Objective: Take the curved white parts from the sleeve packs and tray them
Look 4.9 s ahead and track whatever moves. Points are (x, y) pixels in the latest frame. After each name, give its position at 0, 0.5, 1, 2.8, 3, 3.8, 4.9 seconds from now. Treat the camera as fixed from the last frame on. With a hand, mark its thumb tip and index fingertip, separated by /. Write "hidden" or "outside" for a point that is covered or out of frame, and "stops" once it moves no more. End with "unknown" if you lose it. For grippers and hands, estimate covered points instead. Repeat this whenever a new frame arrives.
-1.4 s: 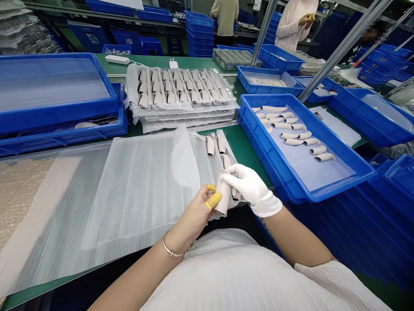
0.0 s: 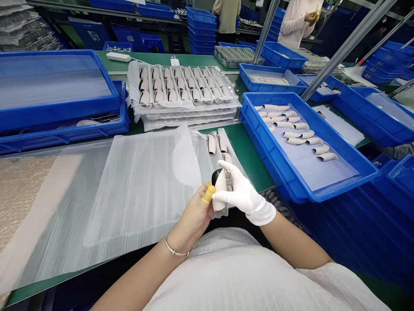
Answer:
curved white plastic shell: (219, 190) (222, 194) (219, 192) (217, 164) stops
left hand: (214, 184)/(220, 189) (219, 187)/(223, 193) (213, 185)/(226, 192) (200, 182)/(211, 189) (200, 182)/(211, 188) (201, 181)/(212, 188) (207, 186)/(219, 194)
right hand: (214, 195)/(219, 163) (225, 170)/(222, 174) (226, 174)/(217, 178) (211, 156)/(213, 152) (212, 155)/(212, 150) (218, 154)/(216, 154) unknown

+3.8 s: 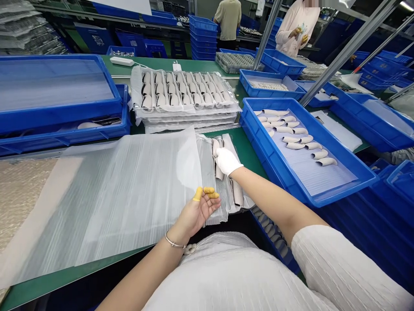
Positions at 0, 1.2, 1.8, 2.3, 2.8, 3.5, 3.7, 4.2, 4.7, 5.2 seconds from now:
curved white plastic shell: (327, 161) hidden hidden (219, 198) (223, 198) (220, 196) (219, 198) (219, 196) (216, 197) (216, 198)
left hand: (201, 185)/(212, 192) (208, 191)/(220, 198) (224, 205)/(220, 182) (216, 201)/(216, 189) (223, 206)/(227, 208) (222, 204)/(225, 208) (220, 204)/(224, 209) (227, 205)/(224, 203) (211, 193)/(224, 200) (209, 197)/(221, 199)

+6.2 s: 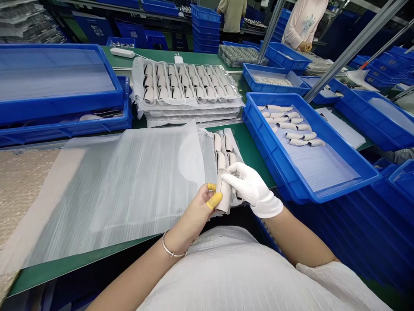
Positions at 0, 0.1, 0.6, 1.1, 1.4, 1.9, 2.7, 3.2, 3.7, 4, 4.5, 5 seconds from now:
curved white plastic shell: (223, 192) (223, 192) (222, 190) (219, 191) (220, 192) (220, 193) (219, 195) (234, 166) (227, 189) (227, 188) (227, 188) (227, 191)
left hand: (224, 190)/(220, 192) (224, 190)/(220, 192) (218, 186)/(222, 191) (210, 188)/(225, 192) (215, 188)/(222, 193) (215, 185)/(223, 190) (210, 189)/(228, 197) (218, 198)/(221, 199) (217, 203)/(219, 203) stops
right hand: (222, 175)/(226, 177) (223, 175)/(226, 177) (224, 167)/(223, 176) (225, 172)/(220, 169) (215, 185)/(217, 166) (216, 183)/(215, 175) (229, 173)/(219, 174) (235, 151)/(236, 157) (221, 179)/(228, 180) (223, 176)/(227, 177) (222, 175)/(228, 174) (222, 178)/(224, 175)

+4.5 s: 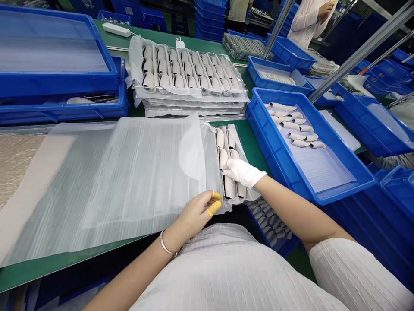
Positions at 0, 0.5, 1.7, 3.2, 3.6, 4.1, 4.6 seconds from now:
translucent white foam sheet: (128, 180) (128, 180) (125, 181) (147, 178) (149, 174) (147, 177) (148, 178)
left hand: (220, 202)/(222, 201) (218, 201)/(220, 200) (201, 221)/(208, 199) (224, 224)/(224, 198) (184, 214)/(201, 200) (215, 220)/(212, 201) (222, 214)/(219, 205)
right hand: (224, 173)/(229, 172) (224, 176)/(225, 172) (206, 129)/(213, 134) (210, 139)/(206, 134) (209, 139)/(206, 137) (208, 136)/(207, 134) unknown

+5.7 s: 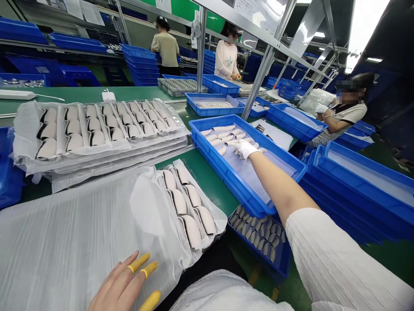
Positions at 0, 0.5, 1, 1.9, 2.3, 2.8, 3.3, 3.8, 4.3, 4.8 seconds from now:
curved white plastic shell: hidden (216, 143) (191, 138) (165, 261) (163, 265) (162, 266) (159, 263) (159, 261) (157, 267) (156, 264)

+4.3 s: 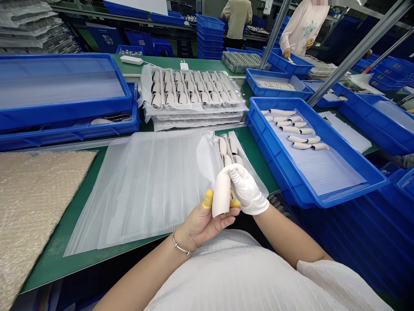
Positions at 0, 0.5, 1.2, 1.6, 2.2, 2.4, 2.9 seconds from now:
left hand: (212, 187)/(231, 197) (213, 187)/(224, 191) (224, 187)/(220, 186) (223, 189)/(227, 199) (210, 185)/(226, 193) (213, 185)/(225, 192) (217, 187)/(221, 189)
right hand: (230, 169)/(224, 173) (217, 183)/(217, 164) (211, 217)/(209, 184) (213, 216)/(215, 176) (214, 220)/(216, 180) (210, 211)/(215, 178) (225, 172)/(232, 152)

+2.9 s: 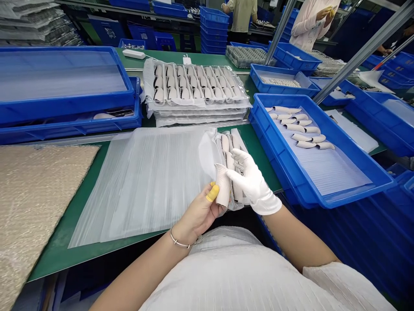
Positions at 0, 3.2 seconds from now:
left hand: (219, 184)/(222, 186) (201, 177)/(208, 183)

